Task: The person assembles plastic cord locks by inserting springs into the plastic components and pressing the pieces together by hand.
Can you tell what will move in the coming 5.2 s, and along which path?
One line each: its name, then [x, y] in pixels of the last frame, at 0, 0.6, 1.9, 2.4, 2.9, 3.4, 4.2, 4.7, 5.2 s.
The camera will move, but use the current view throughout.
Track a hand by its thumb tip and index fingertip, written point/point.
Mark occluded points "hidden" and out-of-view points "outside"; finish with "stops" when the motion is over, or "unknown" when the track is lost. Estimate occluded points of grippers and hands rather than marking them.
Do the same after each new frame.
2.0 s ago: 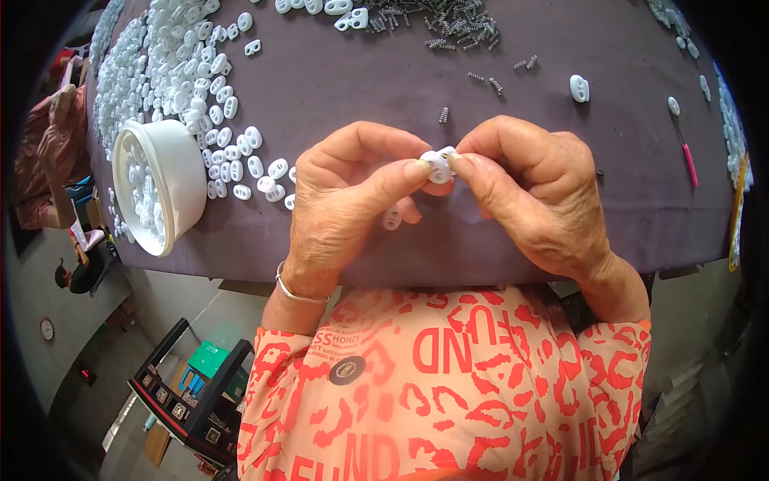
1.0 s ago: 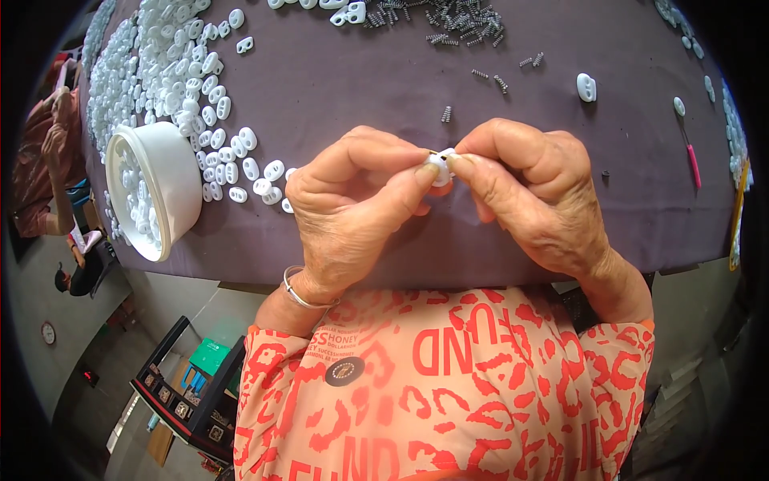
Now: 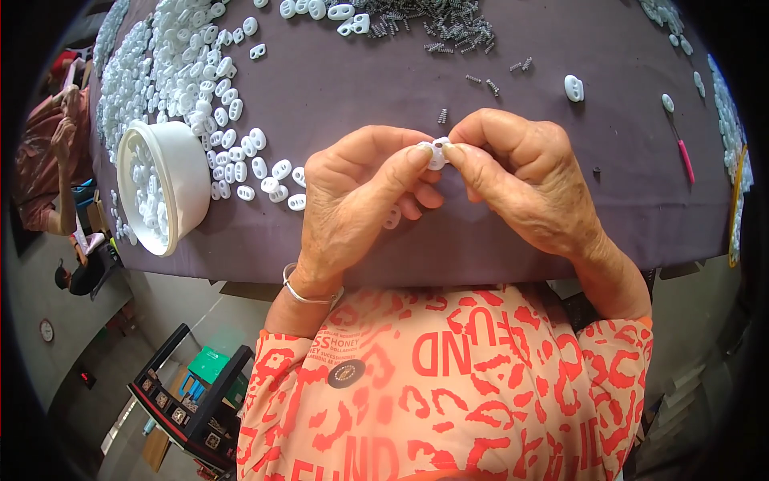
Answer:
white oval cord lock housing: [430, 156] [434, 158] [441, 157] [446, 166] [440, 167] [440, 166] [446, 166] [401, 144] [370, 119]
white cord lock plunger: [442, 147] [445, 150] [449, 149] hidden hidden hidden [455, 149] [474, 116] [478, 113]
left hand: [423, 151]/[430, 146] [421, 159]/[428, 150] [428, 156]/[432, 150] [433, 168]/[431, 168] [427, 173]/[425, 170] [430, 168]/[426, 167] [439, 158]/[427, 163] [390, 141]/[386, 144] [349, 155]/[330, 145]
right hand: [453, 148]/[454, 156] [462, 150]/[466, 153] [453, 169]/[456, 135] [455, 179]/[456, 157] [450, 181]/[448, 154] [450, 178]/[451, 155] [460, 146]/[464, 162] [485, 105]/[483, 119] [480, 109]/[479, 122]

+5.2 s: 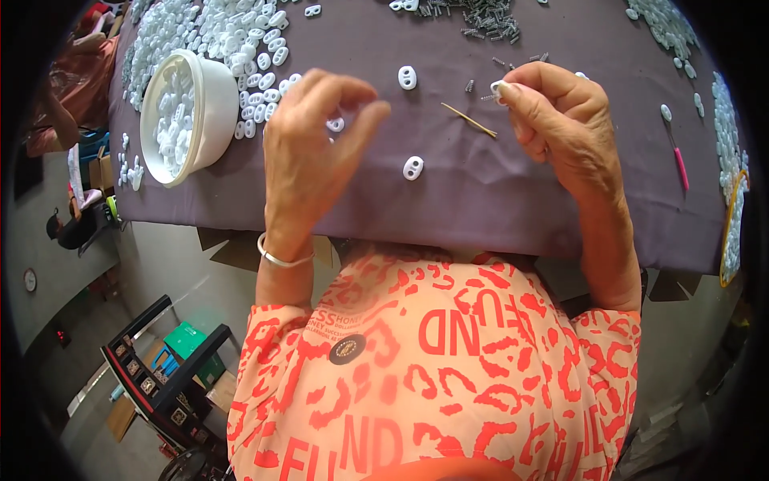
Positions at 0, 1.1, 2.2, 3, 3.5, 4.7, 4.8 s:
white oval cord lock housing: [412, 168] [443, 139] [447, 144] [454, 135] [460, 144] [448, 153] [455, 158]
white cord lock plunger: [499, 89] [467, 131] [459, 140] [463, 131] [466, 139] hidden hidden
small metal spring: [488, 97] [458, 138] hidden hidden hidden hidden hidden
left hand: [378, 113]/[363, 100] [431, 140]/[430, 127] [436, 146]/[433, 134] [439, 126]/[443, 127] [446, 139]/[453, 140] [443, 155]/[445, 154] [443, 154]/[445, 152]
right hand: [501, 85]/[499, 97] [476, 134]/[472, 136] [471, 138]/[472, 141] [460, 149]/[465, 124] [467, 159]/[470, 128] [454, 169]/[459, 150] [458, 165]/[463, 143]

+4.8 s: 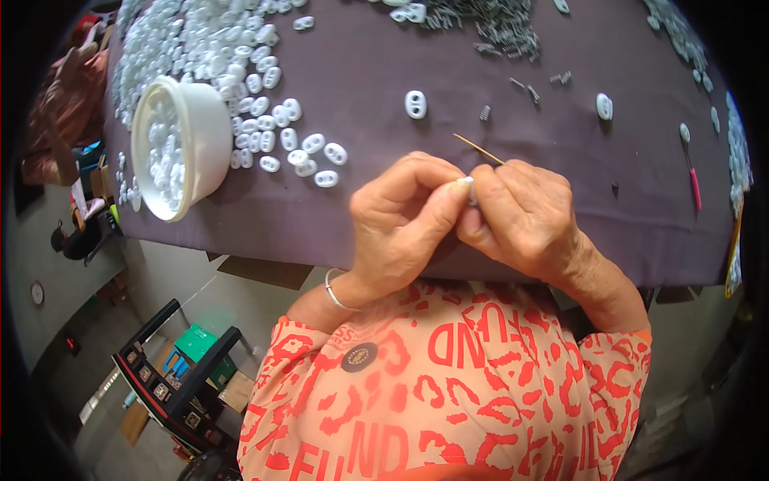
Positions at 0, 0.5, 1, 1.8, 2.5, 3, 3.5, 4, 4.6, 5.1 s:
white oval cord lock housing: [470, 191] [158, 129] hidden hidden hidden hidden hidden hidden hidden hidden
white cord lock plunger: [416, 12] [416, 12] [416, 12] [430, 72] [479, 173] [521, 116] [510, 133] [498, 140] [500, 135] [499, 133]
wooden toothpick: [481, 150] [481, 150] [481, 150] [484, 168] stops
left hand: [457, 187]/[459, 185] [149, 132]/[144, 128] [424, 100]/[415, 73] [420, 86]/[414, 72] [461, 182]/[455, 165] [449, 69]/[439, 60] [476, 146]/[472, 118] [483, 154]/[473, 113] [478, 150]/[470, 113] [475, 147]/[476, 138]
right hand: [471, 196]/[478, 175] [506, 156]/[501, 143] [525, 113]/[523, 99] [517, 127]/[509, 111] [497, 172]/[497, 165] [528, 122]/[533, 119] [515, 137]/[514, 135] [505, 148]/[505, 146] [504, 140]/[500, 142] [503, 136]/[501, 135]

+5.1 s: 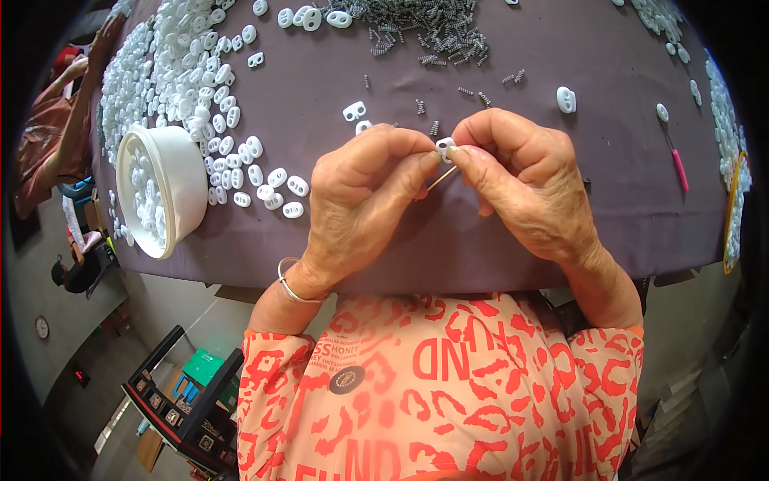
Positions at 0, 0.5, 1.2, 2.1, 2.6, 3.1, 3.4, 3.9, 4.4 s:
white oval cord lock housing: [363, 127] [363, 127] [373, 130] [422, 165] [428, 170] [429, 172] [430, 172] [444, 175] [430, 160]
white cord lock plunger: [445, 148] [449, 147] [451, 133] [449, 154] [442, 161] [440, 165] [440, 164] [453, 169] [442, 153]
small metal spring: hidden hidden [437, 142] [437, 161] hidden hidden hidden hidden hidden
left hand: [429, 162]/[430, 153] [434, 165]/[430, 151] [375, 138]/[354, 127] [413, 165]/[412, 142] [421, 171]/[416, 151] [424, 174]/[417, 153] [426, 174]/[421, 155] [437, 176]/[432, 157] [421, 155]/[419, 141]
right hand: [454, 148]/[455, 146] [460, 148]/[457, 148] [460, 139]/[458, 138] [461, 159]/[460, 156] [459, 163]/[455, 163] [458, 166]/[454, 166] [460, 165]/[454, 168] [470, 168]/[465, 170] [450, 180]/[458, 142]

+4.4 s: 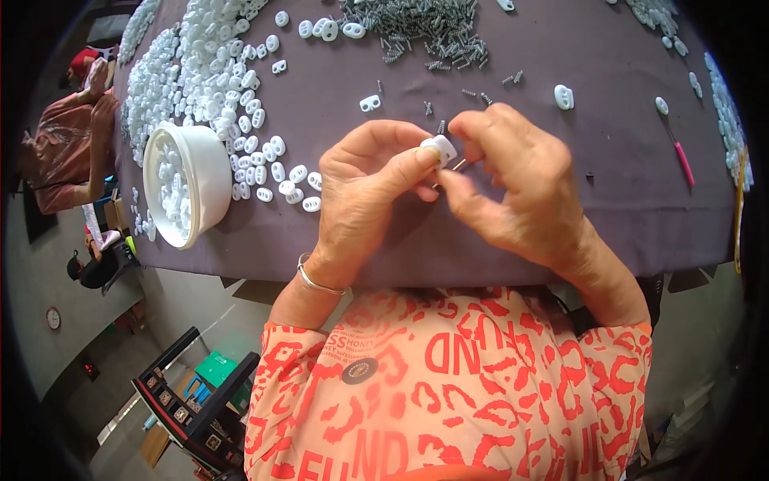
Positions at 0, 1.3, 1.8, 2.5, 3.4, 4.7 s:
white oval cord lock housing: [434, 152] [449, 172] [447, 171] [447, 167] [440, 164] hidden
left hand: [426, 148]/[425, 136] [437, 170]/[438, 169] [434, 171]/[436, 168] [436, 168]/[437, 167] [425, 158]/[427, 162] [431, 167]/[426, 157]
right hand: [455, 171]/[459, 136] [460, 182]/[462, 164] [456, 182]/[458, 162] [452, 180]/[456, 160] [463, 151]/[460, 162] [463, 154]/[460, 158]

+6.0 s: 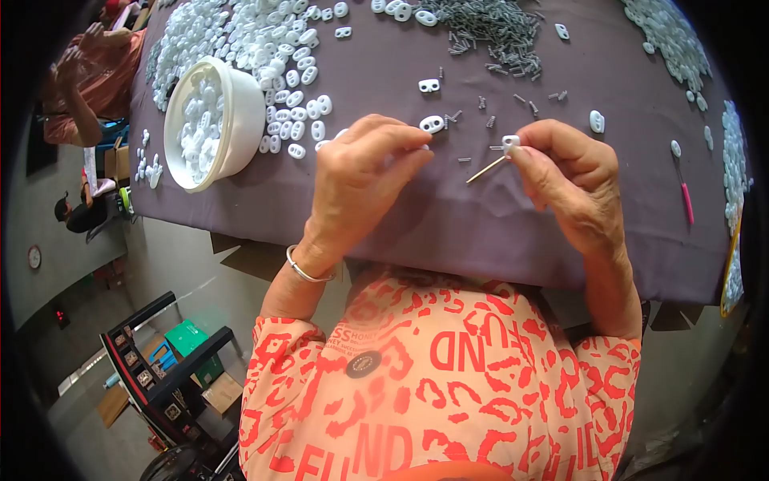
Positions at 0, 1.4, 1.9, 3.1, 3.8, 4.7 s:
white oval cord lock housing: [341, 135] [462, 159] [470, 165] [470, 167] [471, 157] [487, 167]
white cord lock plunger: [511, 144] [487, 158] [482, 163] [478, 166] [479, 156] [489, 165]
small metal spring: [496, 148] [476, 161] hidden hidden hidden hidden
left hand: [418, 158]/[415, 142] [451, 160]/[451, 151] [453, 164]/[459, 154] [460, 172]/[460, 160] [464, 165]/[463, 156] [472, 165]/[472, 164]
right hand: [514, 150]/[509, 151] [499, 164]/[501, 165] [493, 172]/[493, 170] [492, 170]/[494, 173] [487, 165]/[487, 155] [488, 186]/[495, 154]

